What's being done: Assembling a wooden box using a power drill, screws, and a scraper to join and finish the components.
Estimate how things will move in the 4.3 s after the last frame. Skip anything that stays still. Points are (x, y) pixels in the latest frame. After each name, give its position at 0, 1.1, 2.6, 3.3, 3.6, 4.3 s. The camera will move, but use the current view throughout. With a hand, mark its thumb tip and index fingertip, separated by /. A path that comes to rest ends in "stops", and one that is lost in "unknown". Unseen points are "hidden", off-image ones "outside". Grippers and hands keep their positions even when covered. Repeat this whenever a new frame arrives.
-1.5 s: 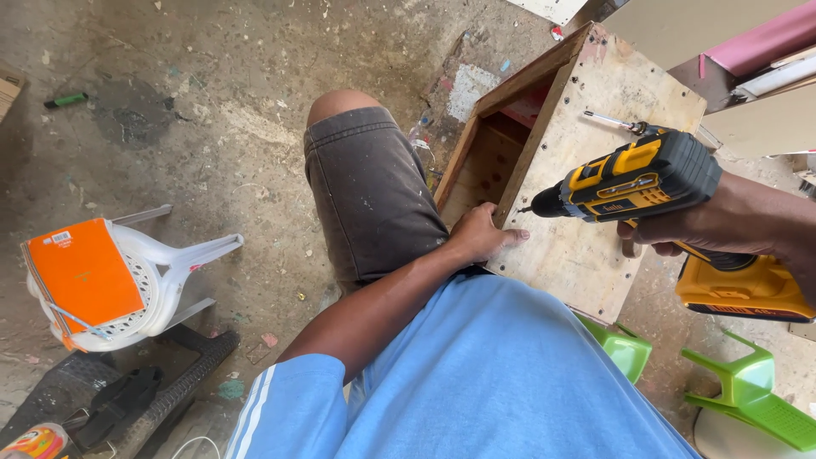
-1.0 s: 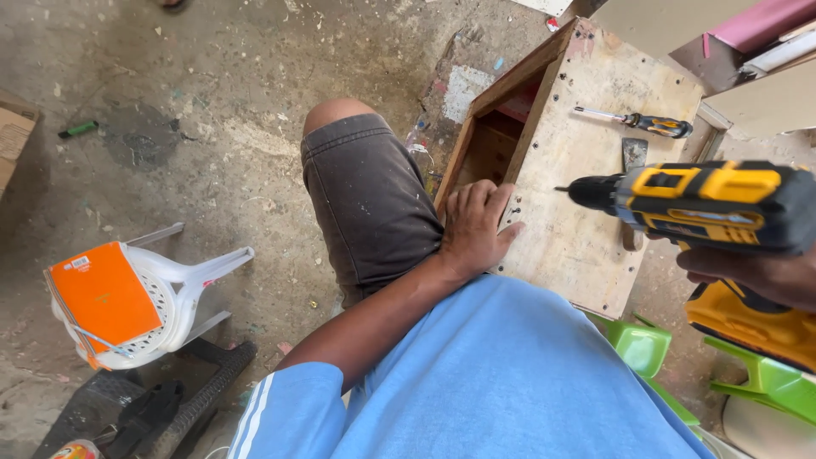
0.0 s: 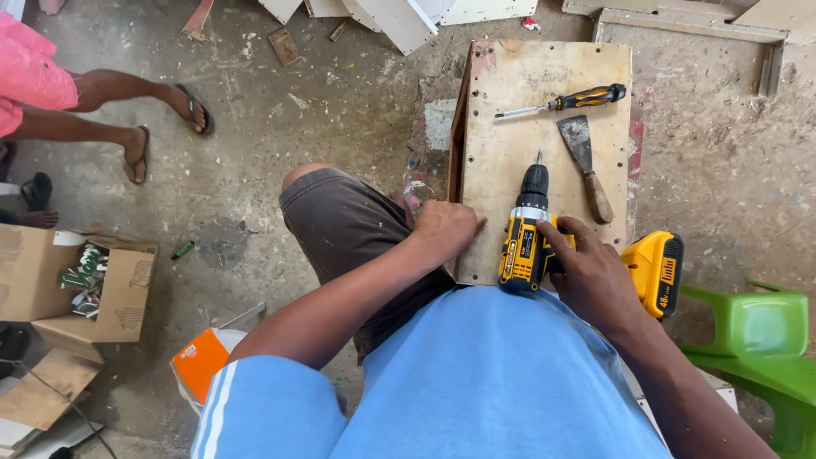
yellow and black cordless drill: (533, 246) (538, 247) (542, 156) (537, 142) stops
wooden-handled metal scraper: (585, 168) (583, 166) (673, 160) (726, 147) (650, 222) (548, 247)
left hand: (470, 220)/(463, 228) (464, 138)/(476, 135) (555, 162)/(590, 167) (523, 200)/(531, 197) (479, 180)/(488, 174) (482, 219)/(460, 201)
right hand: (563, 277)/(541, 220) (579, 188)/(603, 150) (627, 185)/(651, 182) (719, 162)/(711, 153) (640, 227)/(638, 219) (515, 232)/(526, 242)

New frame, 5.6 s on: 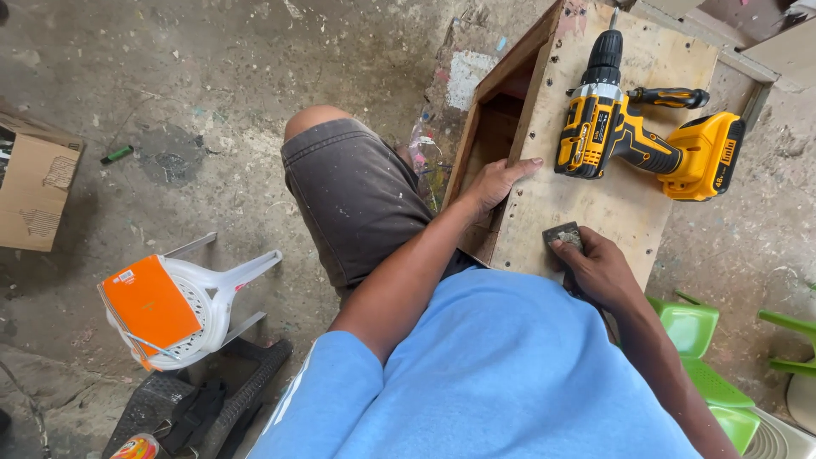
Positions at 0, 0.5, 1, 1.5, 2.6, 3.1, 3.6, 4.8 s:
wooden-handled metal scraper: (570, 258) (560, 239) (556, 246) (526, 198) (535, 214) (530, 213) (519, 209) (570, 241)
left hand: (533, 161)/(524, 173) (534, 166)/(523, 173) (541, 167)/(529, 171) (542, 169)/(528, 175) (539, 146)/(539, 162) (541, 156)/(538, 176) (540, 147)/(539, 168) (534, 143)/(538, 163)
right hand: (555, 243)/(556, 257) (534, 210)/(536, 221) (525, 210)/(530, 222) (526, 209)/(533, 192) (534, 219)/(545, 212) (546, 224)/(542, 211) (533, 225)/(539, 218) (522, 205)/(531, 214)

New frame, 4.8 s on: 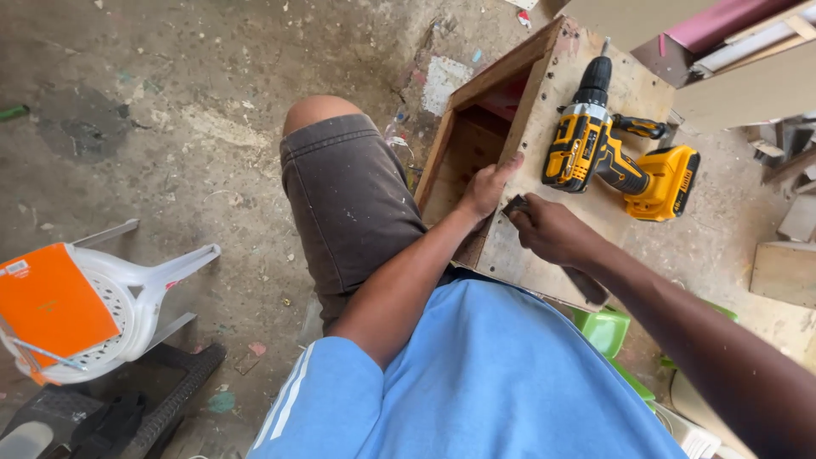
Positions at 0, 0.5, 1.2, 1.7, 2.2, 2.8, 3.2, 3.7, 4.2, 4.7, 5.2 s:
wooden-handled metal scraper: (557, 250) (551, 248) (552, 255) (550, 254) (537, 260) (555, 251) (552, 254) (550, 256) (575, 238) stops
left hand: (528, 153)/(524, 173) (532, 153)/(524, 177) (527, 160)/(519, 183) (526, 157)/(516, 182) (528, 153)/(514, 177) (531, 149)/(525, 172) (522, 151)/(517, 171) (521, 145)/(518, 171) (518, 205)/(486, 167) (452, 192)/(446, 170) (468, 184)/(458, 180)
right hand: (514, 212)/(520, 221) (522, 203)/(519, 215) (521, 212)/(517, 226) (520, 210)/(517, 225) (514, 208)/(509, 222) (511, 209)/(516, 216) (507, 206)/(512, 214) (514, 196)/(514, 217) (557, 244)/(565, 212) (582, 192)/(605, 129) (602, 195)/(627, 150)

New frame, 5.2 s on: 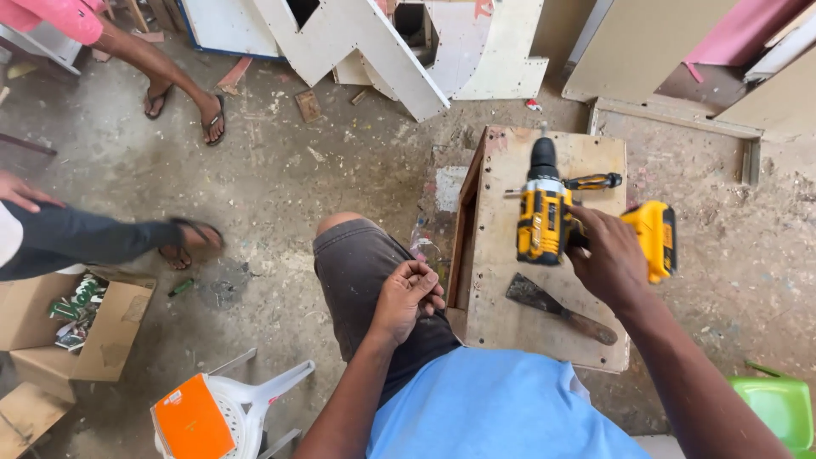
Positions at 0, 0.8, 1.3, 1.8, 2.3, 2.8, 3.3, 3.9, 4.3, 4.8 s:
yellow and black cordless drill: (555, 221) (657, 341) (671, 360) (587, 368) (573, 364) (570, 341) (558, 294) (560, 285) stops
left hand: (434, 271)/(429, 270) (485, 278)/(491, 269) (499, 278)/(504, 266) (500, 282)/(502, 279) (499, 300)/(501, 289) (497, 297)/(500, 288) (450, 245)/(452, 247) (501, 243)/(481, 241) stops
right hand: (574, 250)/(571, 208) (622, 373)/(618, 361) (626, 378)/(626, 343) (578, 400)/(582, 319) (583, 385)/(563, 319) (575, 371)/(560, 303) (548, 338)/(530, 306) (586, 338)/(585, 335) (584, 336)/(552, 317) (582, 332)/(550, 320)

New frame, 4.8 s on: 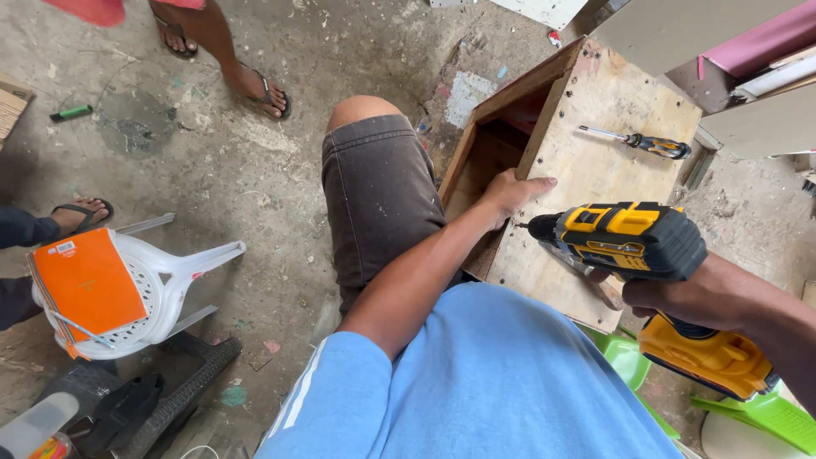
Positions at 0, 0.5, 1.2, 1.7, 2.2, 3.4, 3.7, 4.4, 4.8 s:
yellow and black cordless drill: (627, 245) (623, 240) (619, 239) (611, 239) (609, 236) (606, 232) (607, 230) stops
right hand: (633, 298)/(591, 276) (633, 294)/(601, 276) (632, 288)/(607, 266) (625, 285)/(603, 255) (622, 283)/(595, 245) (621, 277)/(588, 242) (623, 276)/(588, 238) (627, 276)/(596, 247) (626, 274)/(596, 245)

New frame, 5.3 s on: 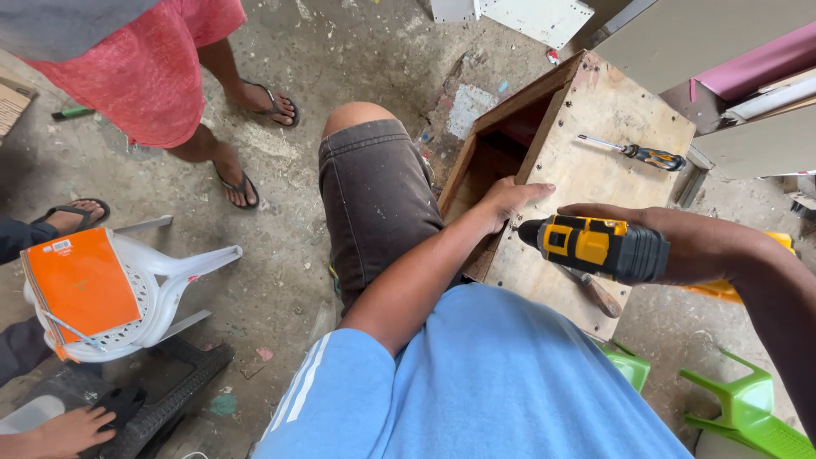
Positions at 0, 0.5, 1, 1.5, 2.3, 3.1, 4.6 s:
yellow and black cordless drill: (602, 249) (732, 260) (728, 338) (731, 336) (718, 349) (622, 169) (626, 168)
black and orange screwdriver: (637, 153) (637, 153) (637, 153) (637, 153) (637, 153) (514, 113) (502, 246)
left hand: (555, 190)/(509, 180) (527, 219)/(495, 191) (516, 208)/(501, 196) (523, 227)/(494, 194) (599, 161)/(616, 135) (494, 144)/(498, 142) (496, 284)/(475, 242)
right hand: (625, 277)/(561, 215) (690, 299)/(713, 201) (680, 359)/(734, 288) (683, 351)/(752, 281) (677, 367)/(766, 321) (620, 205)/(643, 147) (587, 303)/(601, 279)

